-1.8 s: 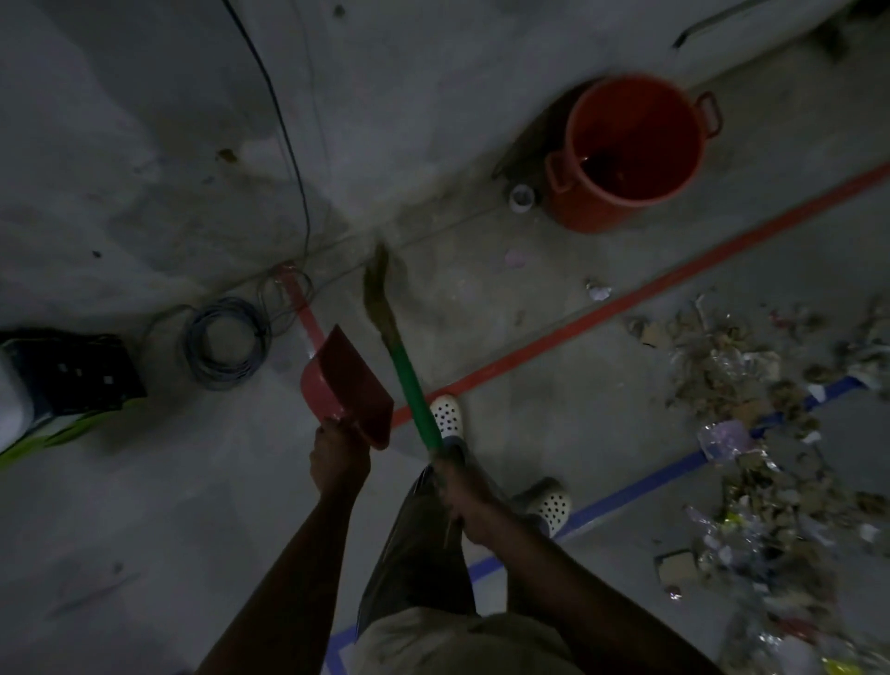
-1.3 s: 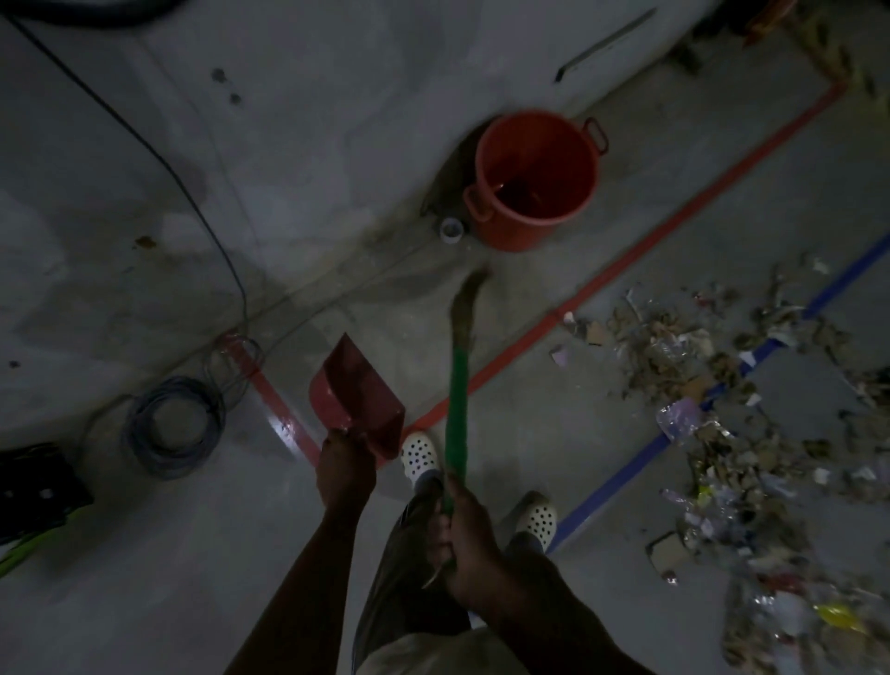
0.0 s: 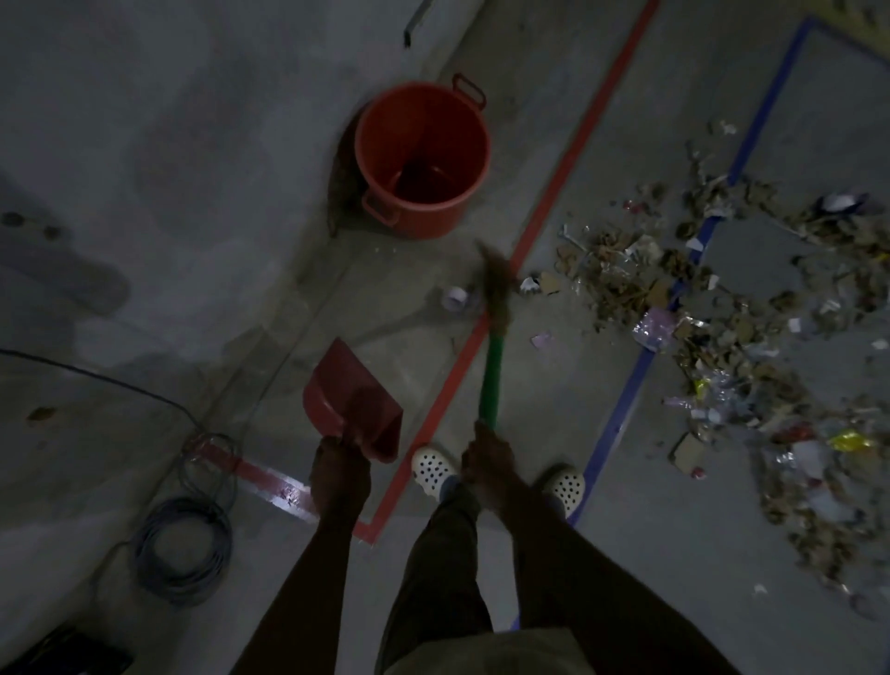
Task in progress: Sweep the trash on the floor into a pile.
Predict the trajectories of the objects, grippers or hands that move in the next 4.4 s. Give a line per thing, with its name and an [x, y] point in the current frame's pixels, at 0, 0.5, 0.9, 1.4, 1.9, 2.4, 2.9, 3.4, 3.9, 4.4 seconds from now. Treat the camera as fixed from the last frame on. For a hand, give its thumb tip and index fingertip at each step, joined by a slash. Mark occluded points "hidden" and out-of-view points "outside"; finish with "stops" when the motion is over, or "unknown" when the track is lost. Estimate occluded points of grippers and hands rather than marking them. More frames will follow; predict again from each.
red dustpan: [353, 401] [437, 375] [518, 379] [608, 395] [562, 427] [507, 468] [471, 588] outside outside [473, 629]
green-handled grass broom: [494, 356] [501, 383] [667, 415] [622, 462] [646, 497] [599, 553] [512, 661] outside outside [560, 658]
paper, cardboard and plastic scraps: [758, 348] [758, 348] [889, 363] [753, 370] stops
small pale tape roll: [455, 299] [592, 346] [682, 447] [632, 477] [578, 509] [528, 539] [522, 604] [498, 673] [536, 658] [758, 611]
left hand: [351, 444]/[342, 451] [430, 416]/[418, 411] [503, 412]/[489, 406] [583, 419]/[569, 406] [531, 444]/[521, 425] [478, 494]/[472, 473] [452, 629]/[434, 603] outside outside [451, 666]/[434, 639]
right hand: [472, 426]/[466, 442] [547, 491]/[550, 512] [648, 516]/[639, 550] [631, 601]/[630, 634] [626, 636]/outside outside outside outside outside outside

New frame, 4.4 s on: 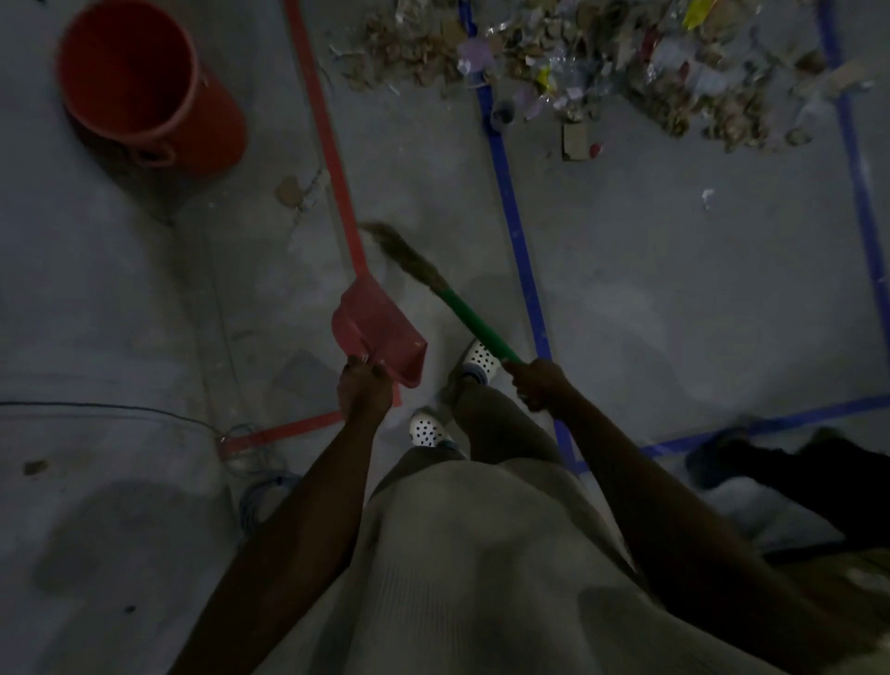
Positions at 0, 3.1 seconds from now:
red dustpan: [378, 331] outside
green-handled grass broom: [451, 298] outside
small pale tape roll: [502, 115] [521, 91]
left hand: [375, 361]/[361, 361] outside
right hand: [507, 361]/[517, 381] outside/[385, 6]

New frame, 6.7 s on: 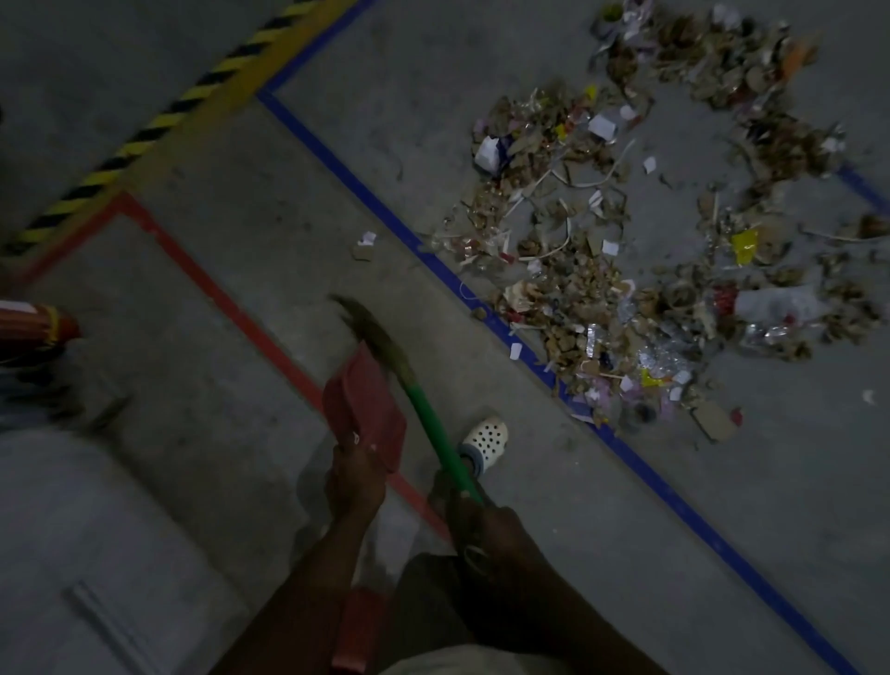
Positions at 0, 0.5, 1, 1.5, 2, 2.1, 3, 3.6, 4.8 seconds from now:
red dustpan: [364, 408] [366, 386] [309, 358] [272, 291] [290, 206] [302, 205] [361, 135] [423, 81] [437, 9]
green-handled grass broom: [419, 401] [501, 317] [361, 341] [422, 226] [348, 233] [364, 234] [400, 135] [565, 112] outside
paper, cardboard and plastic scraps: [647, 244] [652, 221] [660, 207] [561, 160] [641, 209] [641, 209] [641, 209] [665, 170] outside
left hand: [369, 450]/[356, 439] [365, 428]/[350, 419] [304, 399]/[289, 398] [260, 328]/[251, 325] [271, 244]/[265, 236] [278, 241]/[272, 234] [335, 156]/[329, 155] [392, 98]/[382, 102] [402, 18]/[394, 29]
right hand: [475, 463]/[475, 495] [458, 435]/[462, 450] [391, 404]/[402, 441] [404, 302]/[396, 315] [333, 349]/[328, 380] [352, 328]/[347, 355] [402, 211]/[390, 248] [501, 166]/[477, 183] [413, 50]/[390, 53]

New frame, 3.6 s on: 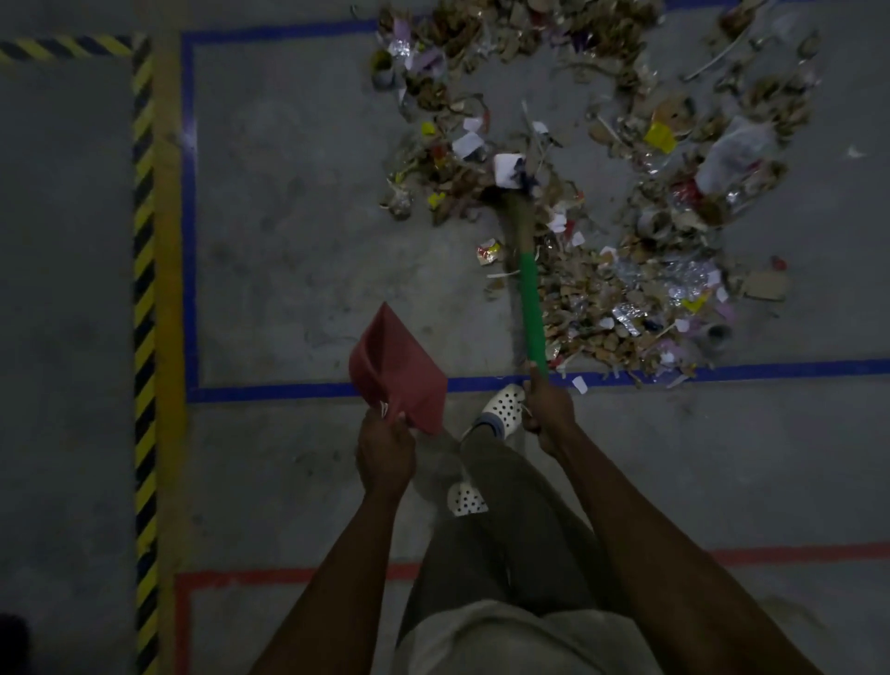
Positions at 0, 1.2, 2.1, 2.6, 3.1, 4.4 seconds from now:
red dustpan: [398, 372] [354, 314] [293, 271] [271, 241] [266, 202] outside
green-handled grass broom: [528, 281] [404, 303] [316, 223] [422, 162] [310, 121] outside
paper, cardboard and plastic scraps: [598, 195] [579, 130] [541, 74] [524, 70] [527, 33] outside
left hand: [397, 418]/[388, 422] [344, 359]/[340, 366] [290, 316]/[283, 320] [264, 287]/[257, 285] [260, 238]/[254, 247] [207, 11]/[204, 22]
right hand: [526, 373]/[522, 405] [430, 431]/[432, 471] [326, 340]/[331, 372] [397, 244]/[383, 262] [344, 221]/[344, 247] [331, 47]/[320, 70]

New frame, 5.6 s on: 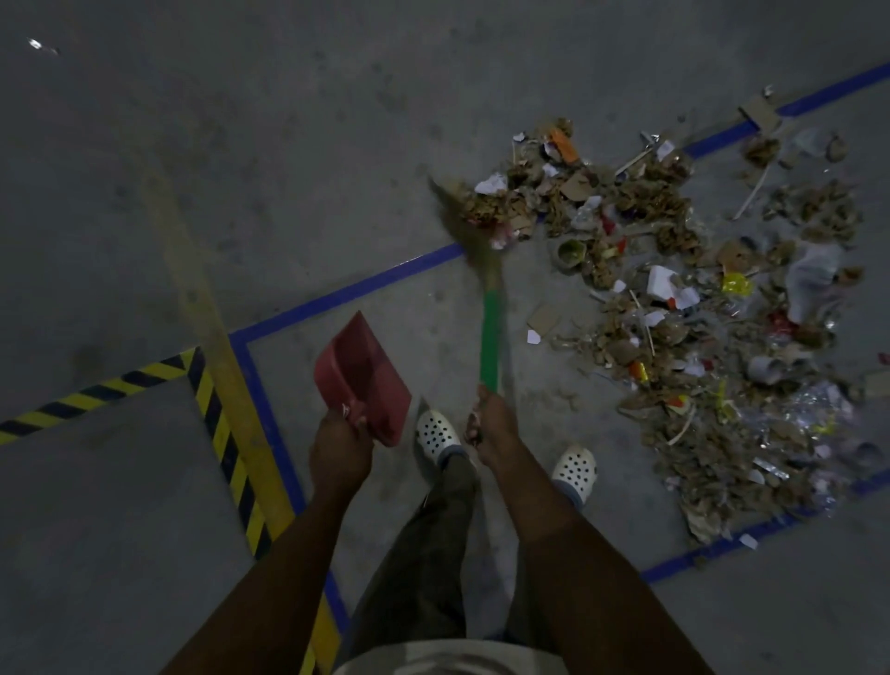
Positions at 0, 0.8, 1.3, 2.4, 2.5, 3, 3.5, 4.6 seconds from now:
red dustpan: [362, 380] [356, 331] [382, 192] [390, 145] [387, 137] [392, 182] [418, 216] [423, 91]
green-handled grass broom: [491, 299] [403, 259] [587, 197] [504, 256] [545, 264] [422, 265] [512, 305] [459, 108]
paper, cardboard and plastic scraps: [681, 313] [722, 271] [750, 192] [731, 226] [725, 223] [721, 212] [739, 244] [767, 114]
left hand: [358, 418]/[346, 418] [356, 355]/[344, 373] [358, 244]/[353, 238] [341, 159]/[336, 151] [339, 150]/[334, 144] [356, 193]/[345, 187] [378, 222]/[374, 213] [375, 106]/[367, 98]
right hand: [478, 387]/[475, 406] [413, 369]/[422, 384] [508, 242]/[522, 253] [441, 317]/[422, 333] [458, 307]/[435, 319] [361, 374]/[331, 408] [404, 336]/[380, 361] [395, 203]/[376, 230]

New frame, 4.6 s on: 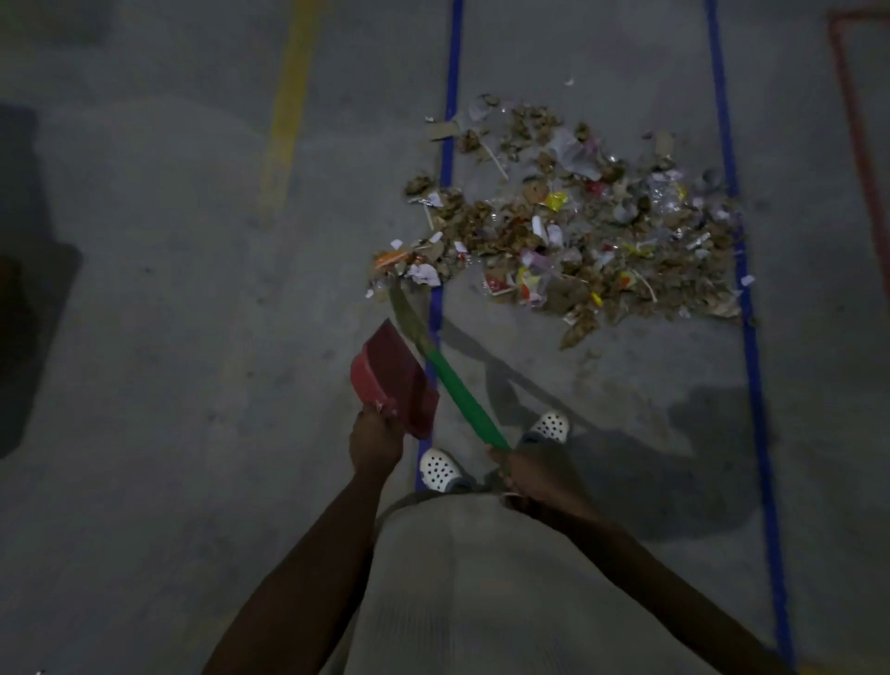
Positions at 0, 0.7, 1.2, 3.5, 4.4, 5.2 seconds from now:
red dustpan: [394, 380] [355, 338] [294, 291] [246, 162] [266, 95] [333, 104]
green-handled grass broom: [444, 370] [420, 297] [366, 261] [361, 148] [306, 119] [406, 118]
paper, cardboard and plastic scraps: [570, 223] [518, 154] [500, 155] [477, 59] [470, 48] [503, 33]
left hand: [389, 420]/[374, 421] [351, 367]/[341, 374] [290, 307]/[279, 318] [226, 172]/[213, 177] [241, 100]/[230, 109] [305, 105]/[292, 107]
right hand: [489, 446]/[500, 468] [443, 371]/[450, 394] [378, 314]/[376, 322] [338, 196]/[332, 213] [290, 172]/[293, 185] [319, 154]/[291, 164]

